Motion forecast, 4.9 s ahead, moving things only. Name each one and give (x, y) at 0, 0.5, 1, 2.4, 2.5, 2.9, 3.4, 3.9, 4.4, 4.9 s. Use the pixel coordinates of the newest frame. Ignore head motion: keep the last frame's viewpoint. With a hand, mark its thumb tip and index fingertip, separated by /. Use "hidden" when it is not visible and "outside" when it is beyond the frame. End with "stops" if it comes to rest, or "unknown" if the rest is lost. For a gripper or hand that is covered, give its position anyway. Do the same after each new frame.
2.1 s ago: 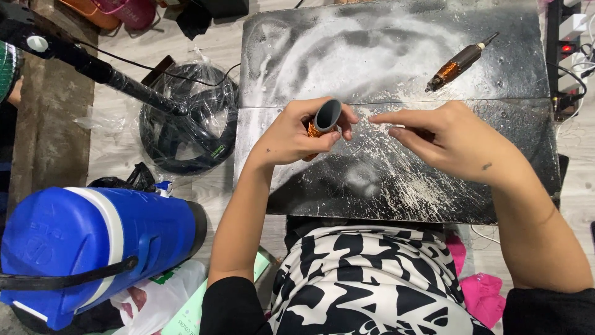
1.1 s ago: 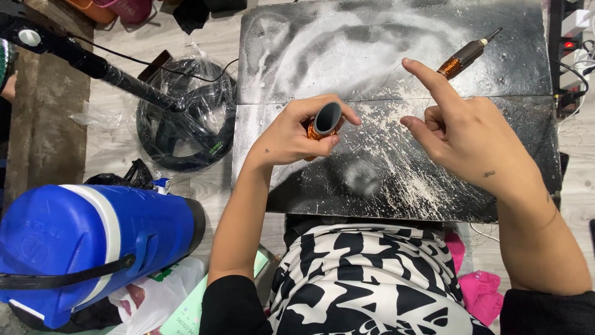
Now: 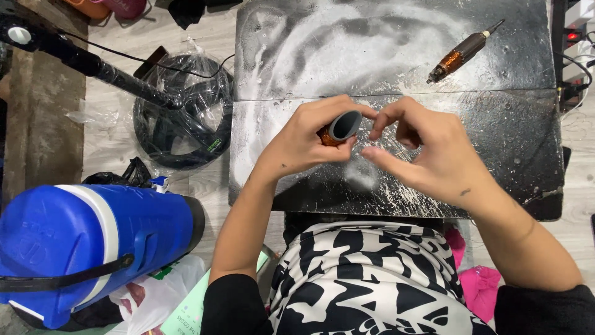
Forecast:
gray pipe wound with copper wire: (334, 134) (332, 129) (330, 127) (327, 121) (327, 120) (327, 122) (323, 117) (321, 112) (323, 114) (326, 115)
left hand: (352, 149)/(373, 116) (352, 143)/(366, 113) (353, 137)/(361, 104) (355, 132)/(359, 109) (354, 131)/(358, 108) (355, 133)/(359, 107) (351, 123)/(353, 103) (349, 118)/(348, 95) (349, 121)/(351, 98) (352, 122)/(353, 99)
right hand: (370, 154)/(379, 133) (373, 141)/(369, 131) (388, 130)/(386, 119) (377, 135)/(372, 122) (378, 134)/(371, 124) (380, 133)/(372, 124) (383, 126)/(384, 119) (387, 123)/(382, 118) (381, 128)/(378, 117) (374, 122)/(368, 115)

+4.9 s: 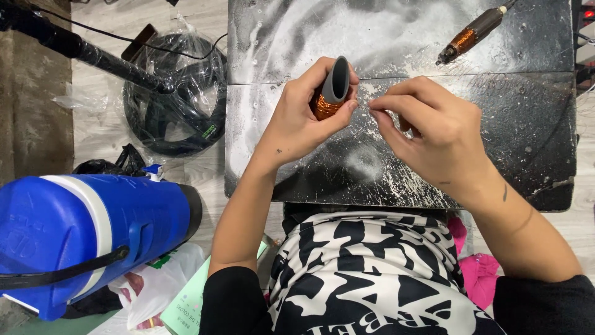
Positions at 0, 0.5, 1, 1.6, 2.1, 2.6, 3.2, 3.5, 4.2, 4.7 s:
gray pipe wound with copper wire: (327, 102) (331, 107) (336, 116) (330, 109) (331, 105) (327, 106) (210, 64) (149, 51) (144, 72) (156, 72)
left hand: (356, 110)/(358, 85) (360, 116)/(363, 94) (360, 128)/(366, 97) (358, 109)/(359, 88) (360, 105)/(356, 85) (356, 104)/(352, 85) (239, 41)/(226, 32) (163, 19)/(147, 8) (147, 40)/(133, 33) (163, 44)/(147, 36)
right hand: (381, 110)/(374, 102) (377, 115)/(373, 105) (382, 108)/(378, 102) (391, 95)/(395, 81) (364, 120)/(364, 102) (387, 95)/(393, 95) (435, 94)/(439, 100) (448, 98)/(452, 104) (456, 94)/(448, 95) (439, 107)/(441, 97)

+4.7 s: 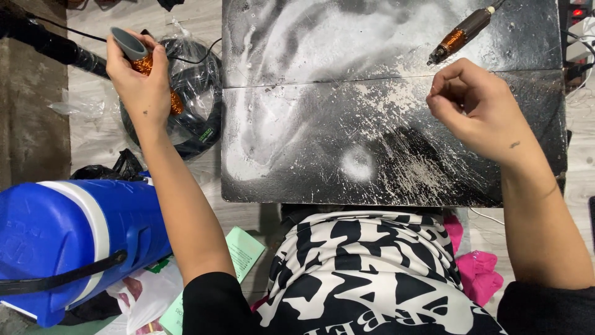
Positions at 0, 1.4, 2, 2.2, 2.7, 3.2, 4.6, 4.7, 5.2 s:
gray pipe wound with copper wire: (153, 76) (310, 102) (327, 96) (330, 83) (315, 86) (308, 95) (303, 78) (301, 76) (318, 81)
left hand: (161, 48)/(145, 41) (342, 94)/(335, 76) (358, 94)/(360, 80) (364, 80)/(361, 65) (343, 76)/(342, 58) (332, 78)/(327, 65) (318, 38)/(318, 30) (290, 22)/(311, 26) (308, 39)/(325, 33)
right hand: (433, 106)/(434, 95) (360, 95)/(360, 87) (368, 96)/(367, 72) (367, 78)/(374, 56) (348, 76)/(353, 60) (346, 91)/(342, 70) (360, 63)/(347, 57) (357, 62)/(345, 58) (367, 40)/(367, 38)

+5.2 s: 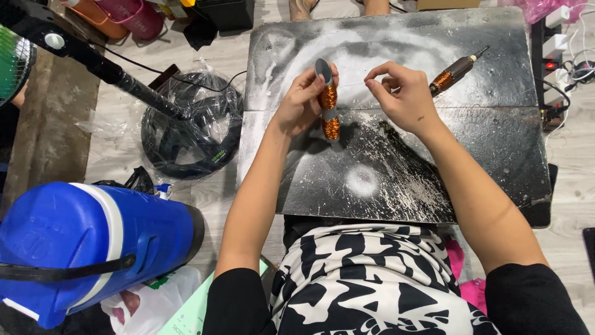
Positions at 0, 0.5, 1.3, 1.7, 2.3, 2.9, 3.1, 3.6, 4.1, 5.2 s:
gray pipe wound with copper wire: (329, 110) (362, 133) (353, 76) (384, 116) (357, 67) (381, 122) (377, 112) (359, 91) (365, 92) (368, 79)
left hand: (324, 77)/(336, 75) (347, 115)/(359, 104) (344, 81)/(338, 60) (367, 115)/(370, 94) (339, 77)/(332, 58) (359, 123)/(362, 98) (340, 110)/(345, 91) (347, 88)/(345, 71) (333, 95)/(333, 69) (335, 90)/(332, 62)
right hand: (368, 83)/(368, 82) (376, 82)/(373, 79) (354, 110)/(346, 113) (399, 73)/(391, 71) (344, 126)/(339, 125) (392, 77)/(384, 80) (363, 102)/(359, 93) (383, 91)/(375, 88) (347, 115)/(341, 115) (345, 124)/(335, 125)

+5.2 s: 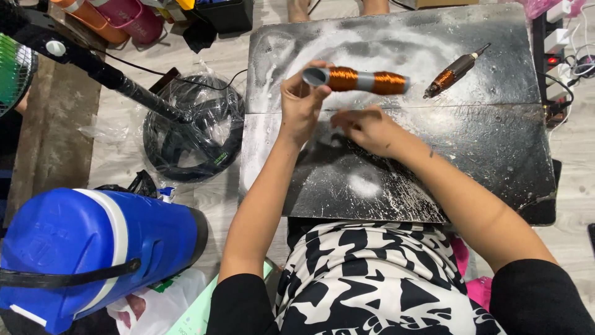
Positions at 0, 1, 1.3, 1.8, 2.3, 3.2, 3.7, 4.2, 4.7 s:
gray pipe wound with copper wire: (363, 81) (350, 111) (337, 107) (321, 100) (337, 109) (349, 110) (351, 104) (350, 107) (348, 99)
left hand: (330, 92)/(326, 65) (339, 83)/(356, 65) (342, 85)/(349, 61) (325, 73)/(328, 52) (350, 93)/(352, 67) (352, 88)/(362, 77) (353, 87)/(359, 71) (360, 92)/(364, 74) (363, 100)/(360, 71)
right hand: (343, 126)/(333, 127) (388, 75)/(379, 73) (388, 74)/(380, 72) (386, 81)/(382, 63) (358, 104)/(356, 98) (367, 94)/(369, 91) (368, 92)/(368, 92) (370, 97)/(367, 95) (366, 97)/(366, 94)

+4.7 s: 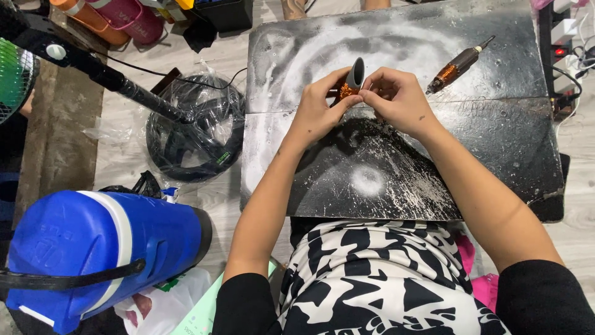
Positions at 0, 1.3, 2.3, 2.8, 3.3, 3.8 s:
gray pipe wound with copper wire: (346, 96) (343, 105) (342, 112) (342, 113) stops
left hand: (361, 96)/(357, 67) (355, 92)/(358, 78) (363, 102)/(363, 95) (362, 105)/(359, 96) (357, 100)/(351, 94) (361, 104)/(353, 99)
right hand: (364, 93)/(364, 90) (365, 97)/(368, 83) (370, 93)/(372, 92) (372, 93)/(370, 95) (376, 84)/(368, 92) (371, 99)/(367, 96)

